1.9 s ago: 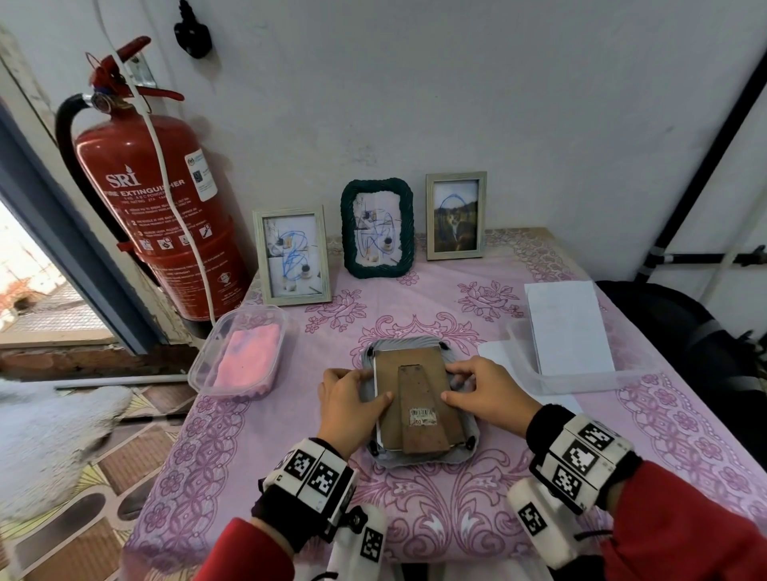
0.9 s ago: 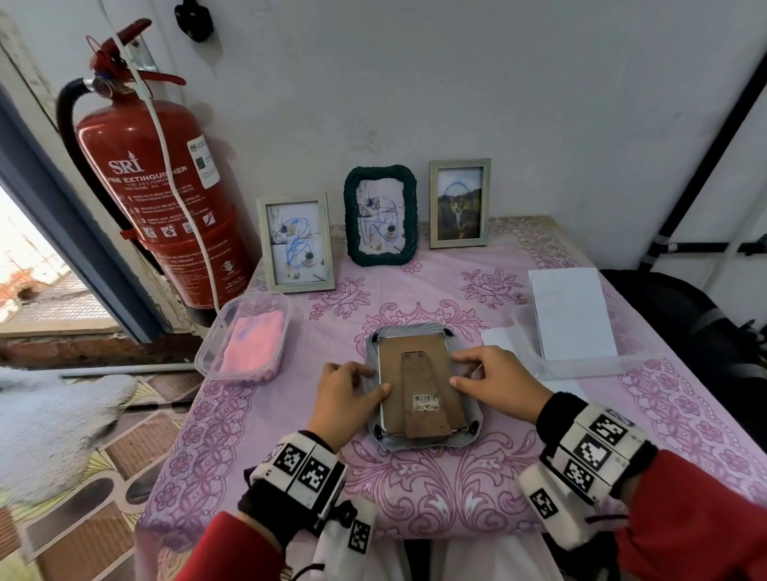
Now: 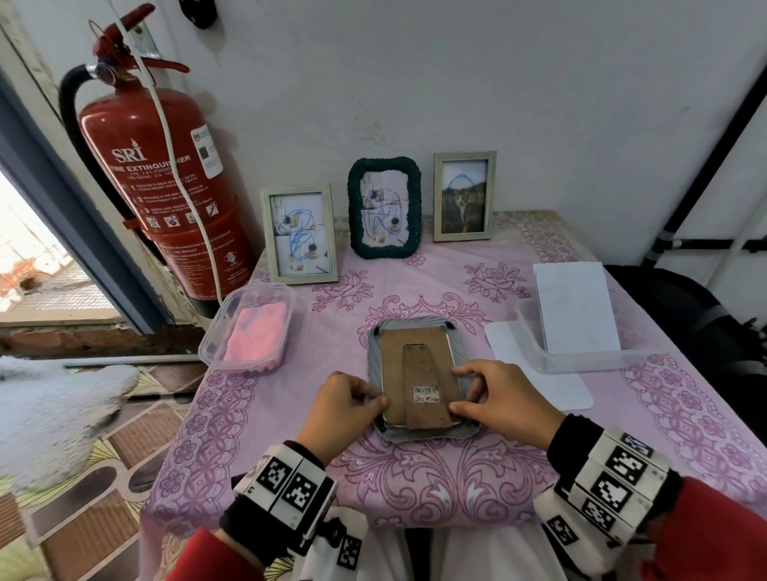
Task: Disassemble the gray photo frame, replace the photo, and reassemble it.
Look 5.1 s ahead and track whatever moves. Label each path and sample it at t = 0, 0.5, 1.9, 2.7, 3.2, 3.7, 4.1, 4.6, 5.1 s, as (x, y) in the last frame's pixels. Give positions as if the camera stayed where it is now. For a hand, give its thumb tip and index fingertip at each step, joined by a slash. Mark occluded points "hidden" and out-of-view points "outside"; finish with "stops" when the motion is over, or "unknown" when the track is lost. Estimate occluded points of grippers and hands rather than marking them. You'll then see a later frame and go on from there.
left hand: (384, 393)/(380, 395) (396, 410)/(380, 391) (402, 359)/(372, 336) (410, 359)/(370, 332) (408, 365)/(371, 332) stops
right hand: (445, 402)/(447, 362) (448, 427)/(444, 358) (441, 357)/(449, 328) (439, 360)/(456, 330) (441, 360)/(451, 328) stops

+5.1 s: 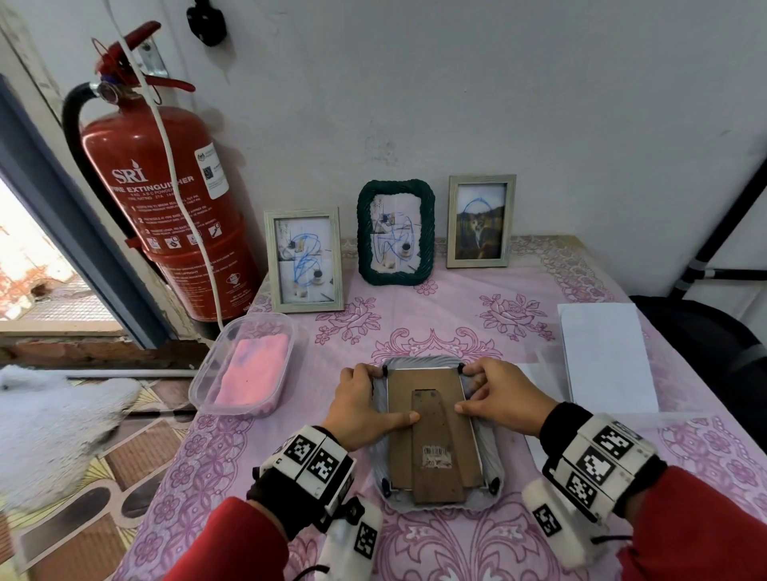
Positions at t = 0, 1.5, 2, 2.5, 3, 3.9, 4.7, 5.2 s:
left hand: (415, 413)/(380, 370) (414, 414)/(379, 369) (417, 415)/(380, 373) (415, 414)/(386, 374) (412, 415)/(385, 373) (424, 490)/(382, 482) (422, 492)/(390, 484) (423, 490)/(392, 486)
right hand: (454, 406)/(459, 369) (453, 403)/(438, 365) (423, 411)/(409, 375) (423, 410)/(409, 375) (427, 402)/(421, 367) (483, 487)/(493, 473) (487, 488)/(490, 474) (485, 491)/(490, 481)

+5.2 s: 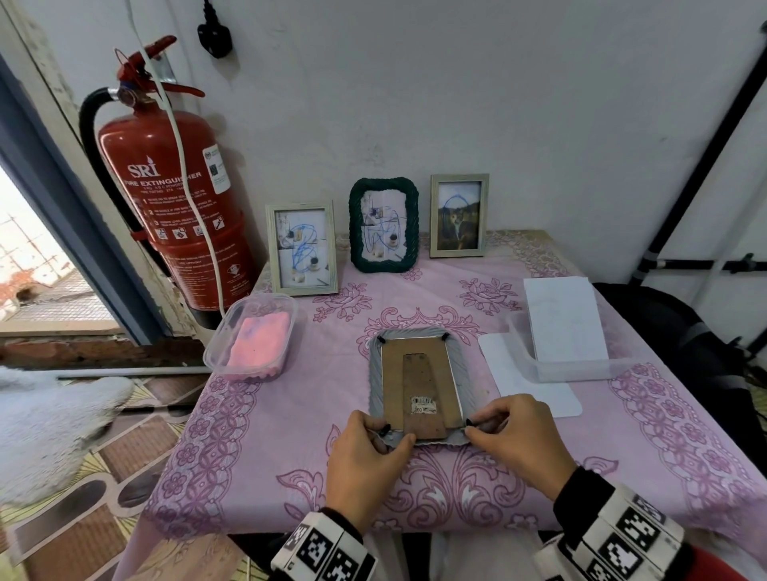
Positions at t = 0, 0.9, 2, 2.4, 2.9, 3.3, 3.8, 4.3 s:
gray photo frame: (419, 388) (420, 387) (428, 372) (425, 326) (421, 283) (412, 286) (392, 345) (392, 369)
brown backing board with stand: (419, 387) (419, 387) (428, 372) (429, 329) hidden hidden hidden hidden
left hand: (412, 429)/(386, 426) (412, 430)/(385, 428) (384, 387)/(386, 384) (398, 367)/(396, 361) (424, 345)/(421, 327) (368, 317)/(353, 282) (351, 335)/(341, 309) (354, 373)/(343, 346)
right hand: (464, 429)/(468, 420) (463, 424)/(462, 425) (427, 379)/(412, 363) (417, 330)/(410, 310) (421, 283)/(427, 280) (457, 275)/(456, 267) (422, 343)/(437, 305) (420, 372)/(428, 328)

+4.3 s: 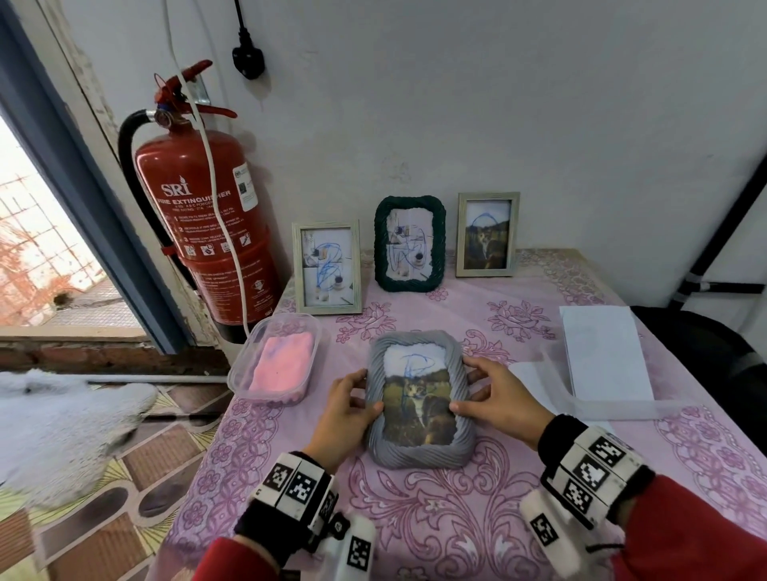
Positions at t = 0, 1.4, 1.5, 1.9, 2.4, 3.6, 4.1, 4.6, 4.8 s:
pink cloth: (283, 364) (291, 360) (287, 355) (359, 312) (427, 384) (408, 415) (431, 378) (428, 435) (444, 401)
left hand: (378, 402)/(367, 371) (291, 365)/(299, 346) (287, 353)/(293, 335) (360, 314)/(362, 289) (427, 382)/(428, 365) (400, 452)/(396, 356) stops
right hand: (448, 404)/(456, 356) (451, 413)/(457, 371) (450, 413)/(457, 371) (450, 412)/(457, 370) (452, 412)/(458, 370) (396, 404)/(394, 401) (426, 369)/(421, 373) (425, 444)/(424, 437) (449, 412)/(449, 402)

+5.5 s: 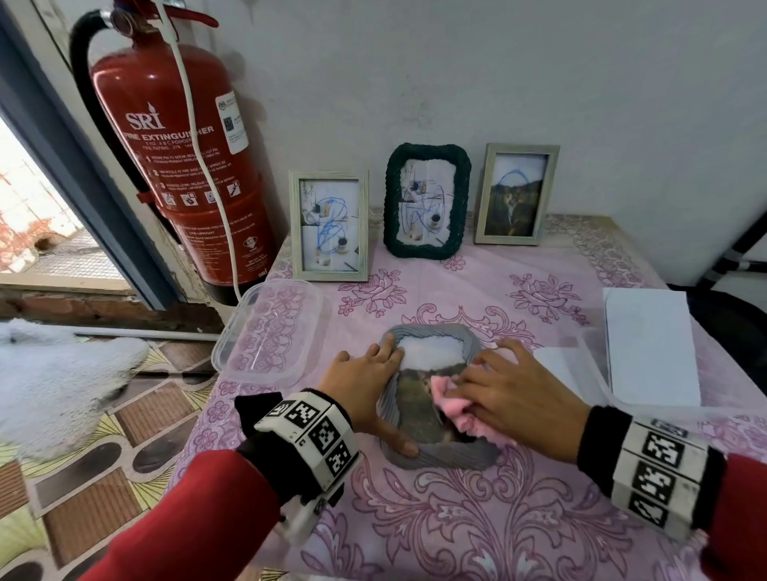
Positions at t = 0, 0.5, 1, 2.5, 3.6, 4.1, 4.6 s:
pink cloth: (461, 409) (422, 397) (457, 370) (429, 436) (450, 385) (462, 379) (461, 376)
left hand: (411, 450)/(408, 339) (412, 451)/(409, 341) (413, 449)/(407, 339) (413, 450)/(408, 339) (413, 448)/(403, 340) (431, 388)/(409, 339) (442, 376)/(440, 354)
right hand: (469, 412)/(469, 410) (428, 397)/(408, 375) (470, 371)/(463, 365) (432, 435)/(416, 426) (456, 371)/(440, 354) (480, 357)/(490, 341) (482, 352)/(474, 333)

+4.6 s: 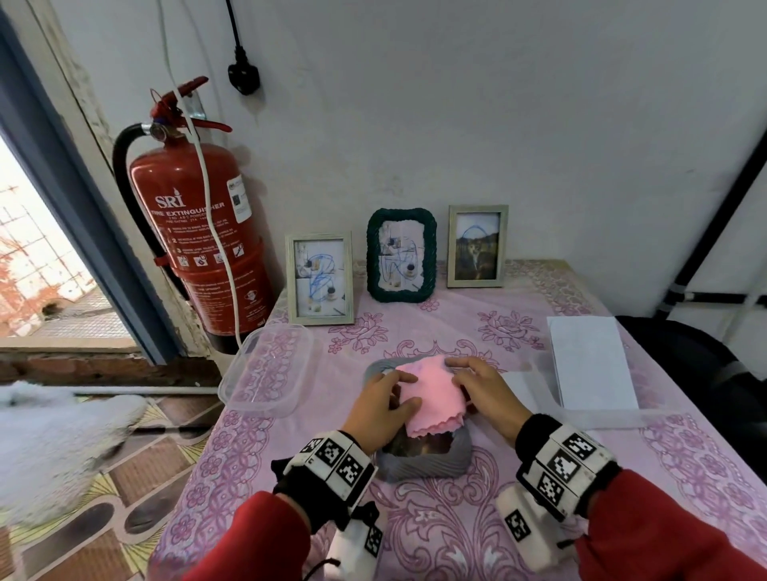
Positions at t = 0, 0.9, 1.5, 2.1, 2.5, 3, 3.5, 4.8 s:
gray photo frame: (418, 418) (418, 418) (418, 418) (418, 418) (418, 418) (418, 418) (415, 417) (443, 364)
pink cloth: (431, 395) (366, 359) (273, 359) (280, 375) (281, 383) (283, 399) (274, 392) (274, 392)
small clear plastic container: (267, 370) (267, 370) (267, 370) (273, 372) (275, 382) (275, 396) (269, 390) (269, 390)
left hand: (417, 398)/(415, 380) (360, 354)/(360, 334) (263, 360)/(268, 328) (287, 370)/(292, 339) (294, 392)/(303, 357) (295, 388)/(303, 362) (371, 386)/(376, 368) (418, 359)/(392, 321)
right hand: (450, 376)/(444, 361) (434, 389)/(425, 365) (435, 413)/(433, 380) (435, 411)/(431, 378) (437, 411)/(433, 379) (437, 411)/(432, 381) (439, 413)/(448, 375) (478, 341)/(482, 308)

